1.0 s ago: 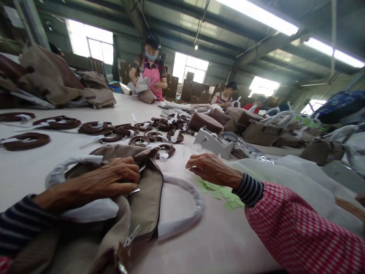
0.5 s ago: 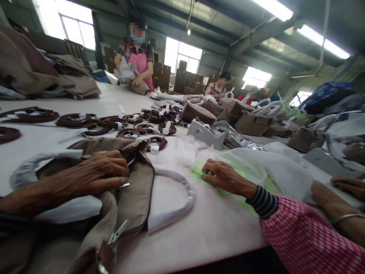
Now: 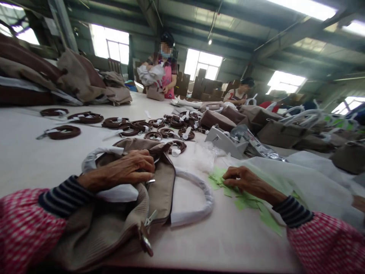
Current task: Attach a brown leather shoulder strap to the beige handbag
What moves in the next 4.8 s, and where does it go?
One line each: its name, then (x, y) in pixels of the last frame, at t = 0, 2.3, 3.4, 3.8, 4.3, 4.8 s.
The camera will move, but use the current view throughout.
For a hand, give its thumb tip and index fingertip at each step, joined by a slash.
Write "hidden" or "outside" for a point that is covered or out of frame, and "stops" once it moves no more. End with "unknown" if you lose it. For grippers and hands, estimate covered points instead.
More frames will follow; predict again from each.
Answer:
beige handbag with white-wrapped handles: (125, 202) (128, 184) (119, 208) (120, 208) (119, 214) (116, 220)
left hand: (154, 174)/(147, 182) (137, 148)/(132, 150) (136, 154)/(133, 153) (138, 155)/(134, 156) (136, 161)/(134, 158) (134, 156)/(132, 152)
right hand: (223, 180)/(224, 184) (148, 162)/(153, 162) (154, 180)/(149, 178) (152, 181)/(151, 183) (149, 189)/(145, 191) (144, 193)/(143, 190)

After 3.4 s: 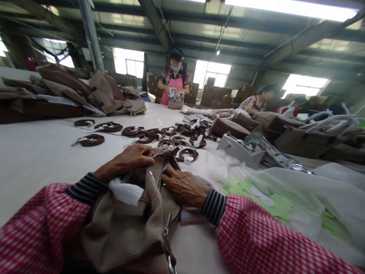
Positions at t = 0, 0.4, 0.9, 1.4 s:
beige handbag with white-wrapped handles: (137, 213) (138, 213) (137, 219) (135, 225)
right hand: (169, 187)/(164, 185) (166, 189)/(166, 190) (165, 197)/(160, 198) (160, 200)/(159, 196)

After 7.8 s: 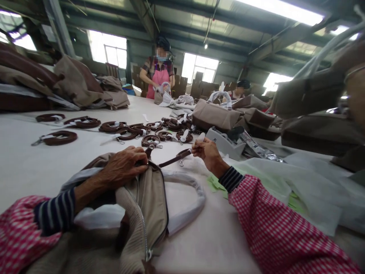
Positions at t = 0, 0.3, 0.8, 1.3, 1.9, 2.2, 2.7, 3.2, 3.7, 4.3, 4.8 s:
beige handbag with white-wrapped handles: (117, 217) (114, 215) (114, 214) (120, 211) (121, 205) (117, 214) (118, 212) (117, 222) stops
coiled brown leather shoulder strap: (185, 153) (182, 143) (172, 154) (169, 156) (169, 156) (169, 156) (169, 156) (169, 156) (169, 156) (170, 157) (163, 154)
small white paper strap wrapper: (200, 140) (202, 128) (186, 137) hidden hidden hidden hidden hidden hidden hidden hidden
right hand: (193, 141)/(196, 143) (197, 128)/(201, 131) (179, 140)/(184, 142) (204, 163)/(204, 161) (209, 178)/(212, 182) (222, 230)/(223, 233) (214, 181)/(219, 186) (216, 191)/(223, 198) (178, 204)/(188, 211) (179, 187)/(176, 181) (159, 175)/(158, 174)

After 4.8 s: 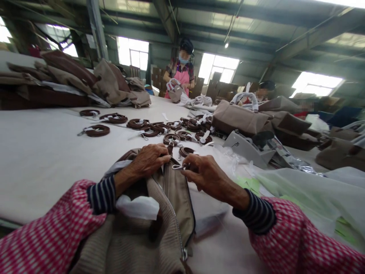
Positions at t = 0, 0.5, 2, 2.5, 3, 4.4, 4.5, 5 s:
beige handbag with white-wrapped handles: (145, 215) (147, 214) (157, 179) (161, 182) (166, 185) (151, 206) stops
left hand: (171, 156)/(167, 163) (172, 157)/(167, 163) (162, 162)/(169, 159) unknown
right hand: (185, 174)/(184, 172) (177, 174)/(176, 175) (168, 171)/(168, 167) (168, 172)/(171, 165) (179, 168)/(178, 168) (176, 159)/(178, 164) stops

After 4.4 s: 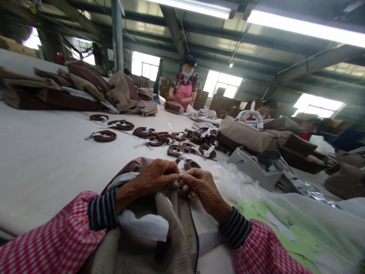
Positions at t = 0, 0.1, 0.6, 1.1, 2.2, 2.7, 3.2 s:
beige handbag with white-wrapped handles: (151, 225) (151, 224) (150, 223) (149, 219) (150, 223) (146, 232) (139, 237)
left hand: (180, 177)/(178, 180) (181, 178)/(178, 180) (179, 179)/(177, 183) (178, 179)/(177, 182) (180, 185)/(177, 188) (176, 193)/(187, 203) (160, 207)/(161, 207)
right hand: (182, 175)/(183, 179) (181, 175)/(182, 179) (180, 177)/(182, 181) (180, 174)/(183, 180) (178, 184)/(181, 177) (205, 172)/(200, 170) (203, 179)/(196, 176)

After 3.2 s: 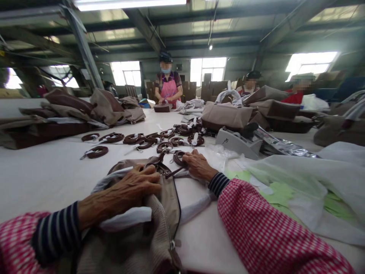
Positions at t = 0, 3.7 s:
beige handbag with white-wrapped handles: (132, 222) (162, 111)
left hand: (152, 197)/(152, 197) (129, 156)/(127, 163)

